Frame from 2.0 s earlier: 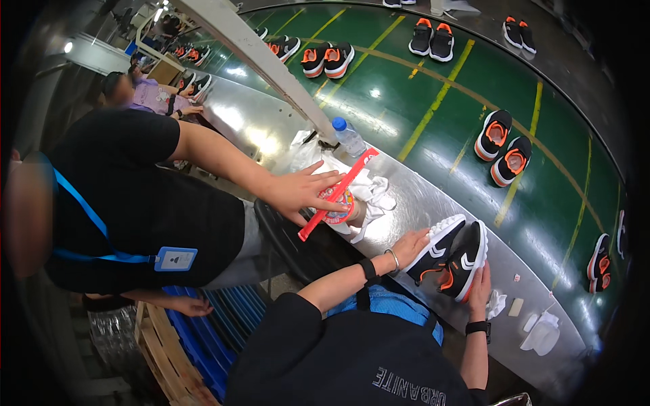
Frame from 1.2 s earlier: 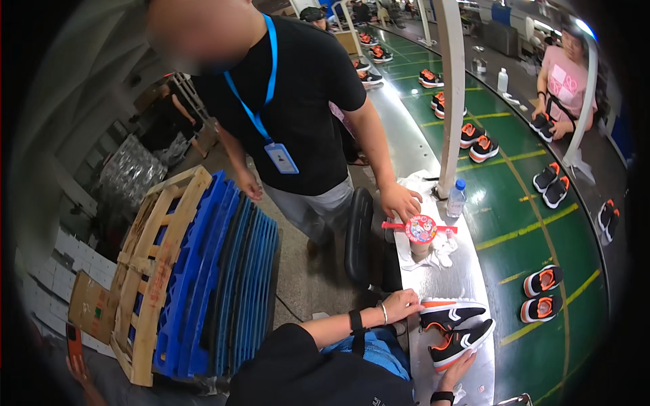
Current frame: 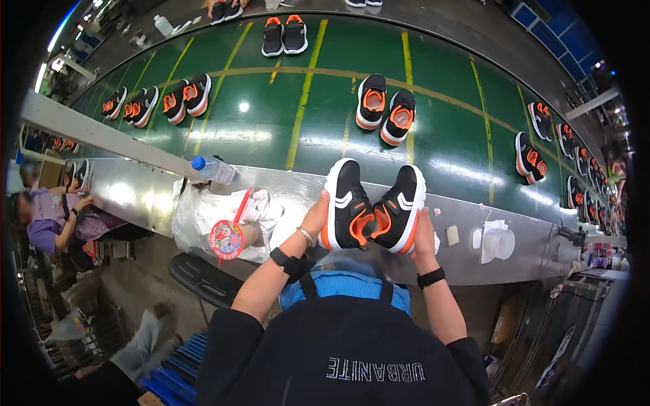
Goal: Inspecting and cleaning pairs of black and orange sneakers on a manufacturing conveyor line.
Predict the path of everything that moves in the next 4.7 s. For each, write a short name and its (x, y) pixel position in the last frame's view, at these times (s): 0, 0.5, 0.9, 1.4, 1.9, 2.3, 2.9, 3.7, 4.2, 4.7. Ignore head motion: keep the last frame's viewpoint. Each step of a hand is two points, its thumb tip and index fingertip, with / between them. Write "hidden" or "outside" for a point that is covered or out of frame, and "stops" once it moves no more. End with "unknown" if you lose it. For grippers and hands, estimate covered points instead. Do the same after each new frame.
black and orange sneaker: (347, 205) (344, 193) (344, 194) (343, 212) (433, 166) (460, 133) (477, 126) stops
black and orange sneaker: (401, 210) (397, 203) (389, 201) (385, 212) (468, 162) (482, 129) (493, 129) stops
black and orange sneaker: (371, 101) (371, 101) (371, 101) (371, 101) (371, 101) (381, 115) (347, 184) (338, 188) stops
black and orange sneaker: (398, 117) (398, 117) (398, 117) (398, 117) (398, 117) (409, 115) (377, 192) (371, 196) stops
drink cup with colorful lid: (231, 239) (231, 239) (231, 239) (231, 239) (231, 239) (231, 239) (231, 239) (228, 234) (212, 217) (207, 218)
straw in red wrapper: (235, 225) (235, 225) (235, 225) (235, 225) (235, 225) (235, 225) (235, 225) (227, 215) (215, 198) (207, 203)
left hand: (324, 190)/(340, 200) (320, 183)/(344, 182) (329, 185)/(351, 185) (324, 210)/(327, 211) (376, 156)/(379, 132) (408, 137)/(401, 130) (362, 230)/(363, 209) (226, 251)/(221, 247) (204, 238)/(197, 232) (199, 239)/(185, 225)
right hand: (427, 208)/(412, 204) (422, 200)/(400, 191) (409, 201)/(390, 192) (367, 250)/(368, 232) (435, 191)/(445, 179) (466, 156)/(473, 138) (352, 203)/(362, 206) (247, 248)/(244, 219) (226, 233)/(225, 202) (276, 259)/(276, 234)

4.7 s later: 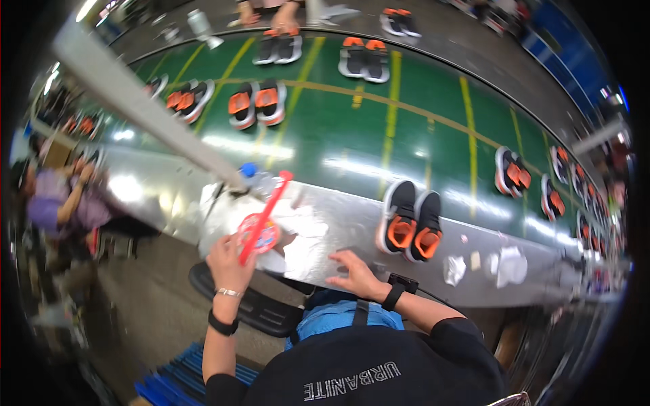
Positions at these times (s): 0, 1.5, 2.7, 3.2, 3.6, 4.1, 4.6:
black and orange sneaker: (397, 216) (381, 238) (384, 245) stops
black and orange sneaker: (426, 226) (424, 244) (418, 249) (429, 263) (460, 274) (460, 279) (460, 273)
small white wiping cloth: (454, 269) (454, 269) (454, 269) (463, 280) (537, 292) (522, 275) (521, 271)
left hand: (251, 254)/(238, 236) (370, 251)/(375, 249) (398, 254)/(397, 246) (408, 267)/(409, 266) (444, 274)/(443, 272) (445, 279)/(443, 278) (443, 273)/(443, 271)
right hand: (330, 282)/(332, 257) (423, 265)/(417, 258) (408, 273)/(403, 264) (464, 278)/(462, 274) (537, 288)/(537, 285) (521, 277)/(519, 273) (522, 276)/(520, 270)

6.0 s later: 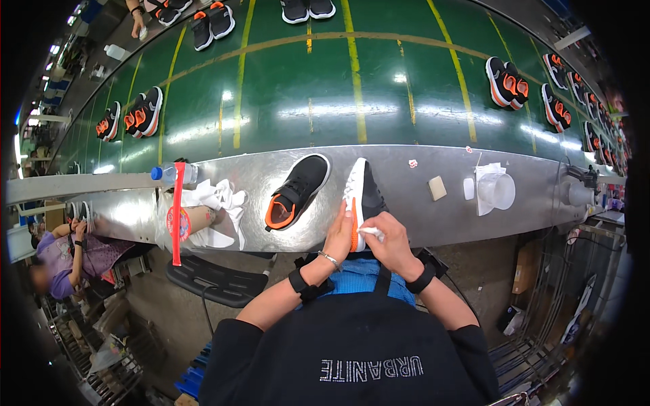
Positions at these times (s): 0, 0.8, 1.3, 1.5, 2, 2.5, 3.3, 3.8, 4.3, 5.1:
black and orange sneaker: (364, 201) (361, 200) (355, 203) (358, 203) (361, 195) (351, 187) (333, 198) (334, 200) (333, 198) (354, 183)
small white wiping cloth: (371, 232) (366, 224) (355, 205) (357, 197) (376, 228) (401, 225) (374, 167) (360, 169) (354, 223) (351, 233)
left hand: (345, 212)/(344, 204) (340, 211)/(347, 204) (337, 217)/(343, 209) (340, 216)/(344, 207) (336, 201)/(359, 200) (332, 201)/(347, 199) (319, 226)/(320, 212) (321, 220)/(321, 206) (319, 219)/(322, 205) (274, 212)/(277, 202)
right hand: (365, 230)/(366, 225) (365, 229)/(363, 225) (355, 203)/(354, 202) (357, 198)/(355, 195) (374, 229)/(372, 221) (395, 223)/(394, 218) (368, 169)/(367, 164) (355, 172)/(352, 163) (356, 234)/(351, 228) (350, 227)/(347, 222)

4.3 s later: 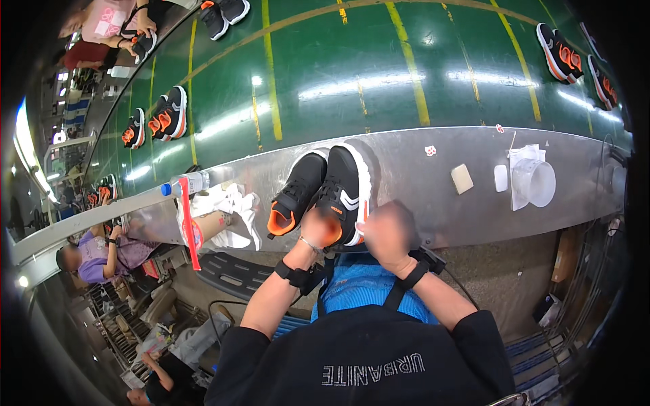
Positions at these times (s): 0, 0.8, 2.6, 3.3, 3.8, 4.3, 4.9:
black and orange sneaker: (298, 191) (300, 190) (278, 200) (265, 193) (284, 204) (293, 191) (335, 182)
black and orange sneaker: (344, 195) (360, 183) stops
small white wiping cloth: (362, 227) (345, 249) (299, 248) (303, 257) (293, 238) (262, 216) (413, 185)
left hand: (333, 216)/(335, 201) (286, 212)/(290, 200) (275, 216)/(293, 204) (264, 211)/(282, 199) (292, 225)/(251, 197) (301, 224)/(264, 204) (335, 206)/(321, 185)
right hand: (367, 236)/(360, 231) (350, 236)/(348, 231) (310, 237)/(309, 233) (314, 246)/(313, 242) (305, 224)/(303, 219) (276, 212)/(275, 208) (419, 186)/(421, 171)

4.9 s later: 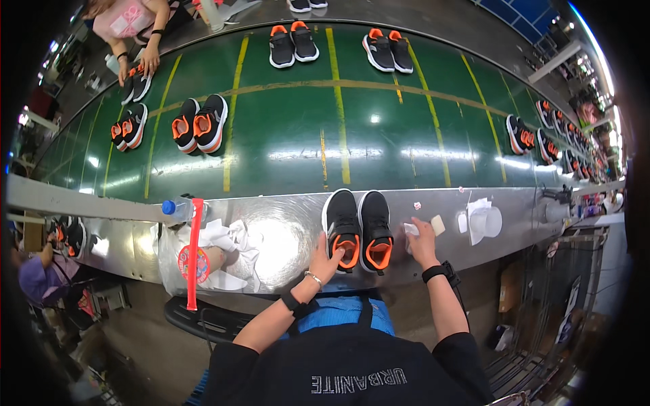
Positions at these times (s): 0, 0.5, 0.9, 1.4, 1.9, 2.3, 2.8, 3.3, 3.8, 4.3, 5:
black and orange sneaker: (342, 229) (343, 231) (426, 136) (437, 122) stops
black and orange sneaker: (376, 230) (375, 228) (450, 136) (458, 130) stops
black and orange sneaker: (186, 125) (186, 125) (186, 125) (196, 115) (225, 119) (320, 186) (329, 236) (325, 251) (325, 249) (320, 239) (324, 236)
black and orange sneaker: (211, 123) (211, 123) (211, 123) (225, 115) (254, 111) (356, 192) (372, 234) (371, 249) (371, 244) (367, 240) (362, 237)
small white wiping cloth: (410, 230) (426, 237) (426, 237) (426, 237) (426, 237) (426, 237) (426, 237) (426, 237) (426, 237) (426, 237) (366, 209)
left hand: (341, 250)/(322, 233) (335, 251)/(325, 240) (328, 182)/(316, 169) (213, 141)/(209, 141) (250, 144)/(240, 136) (323, 249)/(317, 226) (318, 263)/(294, 243) (314, 255)/(321, 251) (318, 259)/(322, 251) (303, 254)/(296, 247) (351, 282)/(361, 259)
right hand: (411, 233)/(413, 221) (352, 276)/(355, 254) (430, 166)/(437, 148) (420, 171)/(419, 152) (371, 226)/(367, 215) (385, 271)/(385, 257) (368, 264)/(380, 244) (376, 270)/(370, 254) (374, 265)/(368, 249) (382, 258)/(382, 248) (364, 217)/(363, 208)

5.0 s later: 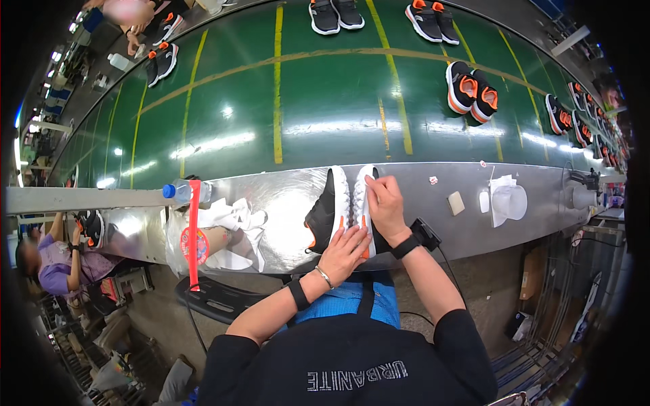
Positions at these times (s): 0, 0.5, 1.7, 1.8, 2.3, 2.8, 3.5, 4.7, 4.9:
black and orange sneaker: (328, 210) (326, 209) (333, 207) (332, 207) (320, 210) (318, 208) (315, 211) stops
black and orange sneaker: (368, 211) (362, 210) (362, 210) (362, 210) (362, 210) (358, 203) (356, 206) (349, 213) (348, 209)
small white wiping cloth: (370, 180) (376, 249) (334, 230) (334, 242) (371, 198) (340, 217) (317, 183) (323, 165) (363, 165)
left hand: (361, 260)/(370, 235) (350, 261)/(342, 238) (332, 244)/(327, 243) (331, 244)/(326, 245) (326, 249)/(309, 223) (350, 259)/(359, 238) (351, 258)/(362, 234) (349, 259)/(359, 234) (346, 259)/(355, 233)
right hand: (372, 189)/(370, 179) (378, 244)/(377, 237) (346, 237)/(341, 233) (342, 257)/(339, 252) (386, 193)/(386, 190) (350, 221)/(348, 215) (327, 182)/(327, 179) (331, 164)/(334, 161) (379, 156)/(380, 152)

